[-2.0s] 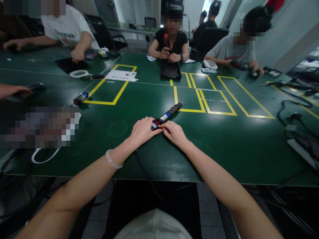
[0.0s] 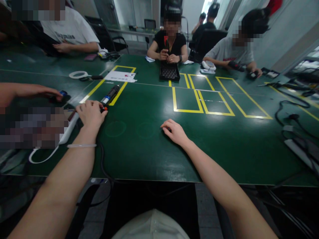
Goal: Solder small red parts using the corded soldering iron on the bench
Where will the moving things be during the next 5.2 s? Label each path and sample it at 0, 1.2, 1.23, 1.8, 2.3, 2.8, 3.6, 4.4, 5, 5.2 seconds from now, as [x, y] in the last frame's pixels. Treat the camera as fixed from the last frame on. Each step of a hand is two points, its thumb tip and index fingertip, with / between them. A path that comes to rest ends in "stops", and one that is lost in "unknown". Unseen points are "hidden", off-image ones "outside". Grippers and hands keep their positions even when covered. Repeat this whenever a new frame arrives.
corded black and blue soldering iron: [108, 98] [108, 100] [108, 100] [108, 100] [108, 100] [108, 100] [108, 99] [127, 104] [161, 118] [162, 119]
small red part: [106, 109] [152, 133] [152, 133] [155, 129] [156, 130] [155, 131] [156, 130] [157, 128] stops
left hand: [107, 110]/[101, 108] [154, 128]/[153, 130] [154, 128]/[153, 130] [155, 132]/[154, 131] [154, 132]/[153, 133] [153, 132]/[152, 134] [110, 111]/[97, 110] [126, 117]/[119, 111] [152, 131]/[151, 121] [154, 133]/[153, 122]
right hand: [164, 129]/[161, 129] [154, 134]/[156, 131] [154, 133]/[156, 131] [155, 133]/[157, 128] [157, 132]/[157, 129] stops

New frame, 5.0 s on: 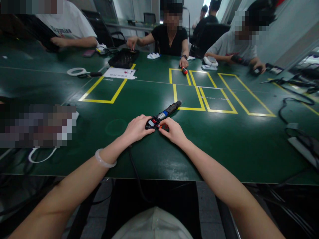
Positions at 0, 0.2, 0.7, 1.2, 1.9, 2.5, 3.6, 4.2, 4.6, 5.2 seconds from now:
corded black and blue soldering iron: [163, 116] [164, 117] [164, 117] [164, 117] [157, 111] [112, 98] [107, 97] stops
small red part: [159, 127] [160, 127] [159, 127] [159, 127] [146, 120] [109, 108] [136, 114] [155, 129] [157, 127] [158, 126]
left hand: [154, 130]/[152, 119] [156, 131]/[154, 120] [155, 131]/[154, 120] [159, 129]/[153, 122] [145, 122]/[143, 113] [112, 110]/[98, 109] [136, 110]/[138, 110] [155, 121]/[156, 127] [157, 128]/[156, 131] [156, 129]/[157, 128]

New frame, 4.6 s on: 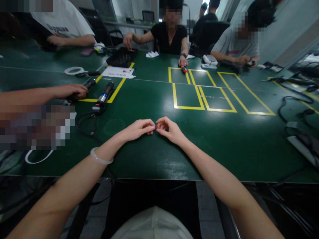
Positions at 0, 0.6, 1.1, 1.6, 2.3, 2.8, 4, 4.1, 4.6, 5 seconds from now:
corded black and blue soldering iron: [103, 97] [103, 97] [103, 97] [103, 97] [103, 97] [106, 98] [162, 117] stops
left hand: [156, 128]/[154, 131] [155, 128]/[156, 128] [155, 130]/[154, 131] [121, 106]/[115, 99] [108, 110]/[94, 108] [111, 111]/[97, 112] [153, 131]/[148, 124] stops

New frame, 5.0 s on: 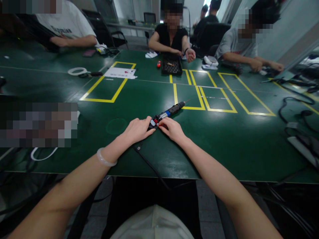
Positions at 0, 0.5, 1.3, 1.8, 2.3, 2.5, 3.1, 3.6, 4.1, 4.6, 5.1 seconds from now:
corded black and blue soldering iron: [165, 115] [165, 114] [138, 104] [112, 97] stops
small red part: [158, 125] [158, 123] [134, 111] [111, 105] [108, 104] [107, 103] [108, 101] [152, 124] [157, 127] stops
left hand: [155, 129]/[150, 122] [160, 126]/[149, 122] [136, 112]/[124, 113] [115, 106]/[98, 111] [112, 104]/[105, 104] [111, 104]/[104, 104] [111, 103]/[107, 102] [154, 120]/[157, 113] [157, 122]/[156, 131] [158, 129]/[157, 129] [158, 130]/[156, 128]

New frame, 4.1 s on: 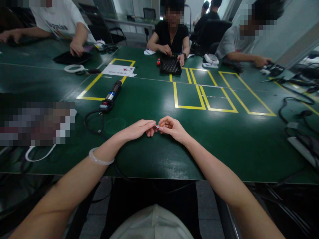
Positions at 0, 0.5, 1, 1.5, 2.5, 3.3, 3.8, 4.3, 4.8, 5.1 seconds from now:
corded black and blue soldering iron: [111, 96] [111, 96] [111, 96] [111, 96] [114, 97] [111, 96] [129, 102] [161, 117] [165, 119] [165, 119]
left hand: [157, 122]/[156, 131] [158, 129]/[157, 129] [158, 130]/[155, 128] [118, 110]/[111, 105] [106, 113]/[104, 110] [112, 109]/[99, 111] [127, 116]/[118, 116] [152, 131]/[147, 126] [154, 132]/[150, 126] [154, 133]/[150, 126]

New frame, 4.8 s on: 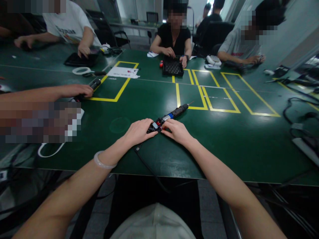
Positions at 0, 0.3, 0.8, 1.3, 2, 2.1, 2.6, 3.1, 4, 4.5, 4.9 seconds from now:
corded black and blue soldering iron: [167, 118] [168, 118] [168, 117] [168, 116] [124, 99] [118, 97] [112, 96] [114, 93] [111, 97] stops
small red part: [161, 127] [161, 127] [162, 127] [159, 125] [120, 107] [114, 106] [110, 106] [114, 99] [162, 123] stops
left hand: [157, 132]/[153, 126] [157, 132]/[153, 126] [162, 131]/[152, 125] [159, 127]/[149, 122] [122, 109]/[108, 110] [117, 109]/[102, 110] [113, 107]/[105, 103] [118, 103]/[115, 100] [163, 121]/[161, 119] [163, 122]/[162, 123] [162, 122]/[162, 120]
right hand: [162, 131]/[163, 131] [164, 130]/[162, 130] [163, 129]/[162, 130] [166, 125]/[166, 127] [167, 125]/[167, 128] [167, 125]/[167, 128] [166, 126]/[166, 128] [165, 124]/[165, 127] [163, 123]/[163, 121] stops

